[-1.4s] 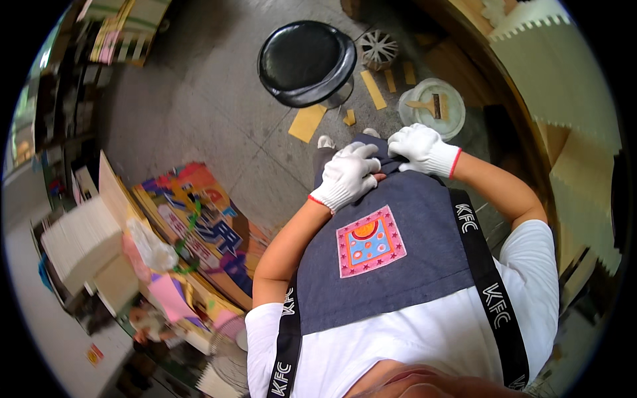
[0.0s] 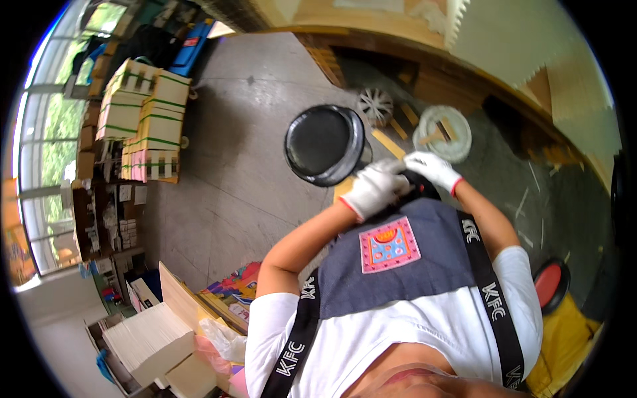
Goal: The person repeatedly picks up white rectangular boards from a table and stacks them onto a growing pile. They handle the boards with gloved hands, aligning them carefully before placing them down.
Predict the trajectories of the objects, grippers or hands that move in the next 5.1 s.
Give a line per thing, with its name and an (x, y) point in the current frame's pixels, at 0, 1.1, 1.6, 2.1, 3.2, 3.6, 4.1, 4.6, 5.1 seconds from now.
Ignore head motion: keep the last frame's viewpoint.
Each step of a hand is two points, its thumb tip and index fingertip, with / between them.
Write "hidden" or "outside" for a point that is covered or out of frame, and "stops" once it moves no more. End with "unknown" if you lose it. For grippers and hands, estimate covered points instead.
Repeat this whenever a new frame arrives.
small metal scissors: hidden (358, 228) (332, 221) (335, 265) (352, 215) (338, 202) (350, 210) hidden hidden
left hand: (399, 195)/(398, 190) (351, 233)/(351, 231) (329, 228)/(331, 225) (341, 261)/(343, 269) (355, 225)/(353, 210) (350, 206)/(343, 197) (354, 212)/(342, 204) (364, 204)/(365, 189) (395, 201)/(392, 197)
right hand: (408, 163)/(405, 162) (418, 187)/(419, 179) (377, 213)/(381, 201) (448, 188)/(462, 197) (467, 214)/(473, 210) (371, 211)/(368, 202) (355, 205)/(356, 200) (409, 187)/(402, 175) (403, 187)/(403, 180)

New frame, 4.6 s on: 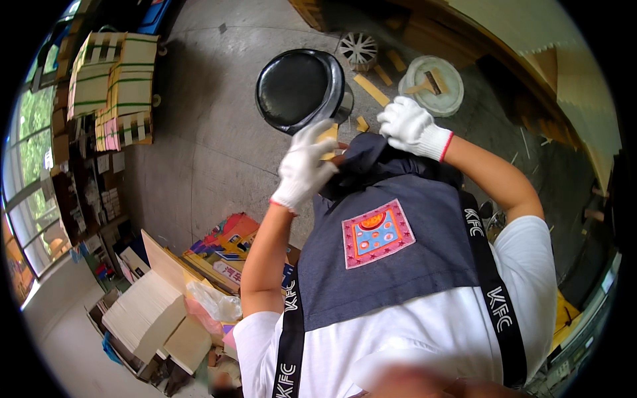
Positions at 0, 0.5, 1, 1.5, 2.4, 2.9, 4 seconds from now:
loose white work glove: hidden hidden hidden (406, 177) (326, 185) (405, 153) hidden
left hand: (341, 163)/(342, 146) (376, 154)/(374, 150) (381, 157)/(381, 154) (373, 159)/(392, 136) (309, 206)/(320, 178) (402, 159)/(409, 161) (311, 79)/(292, 77)
right hand: (393, 144)/(385, 130) (385, 141)/(386, 133) (399, 142)/(398, 142) (391, 145)/(392, 145) (386, 168)/(391, 170) (406, 116)/(405, 116) (435, 43)/(434, 47)

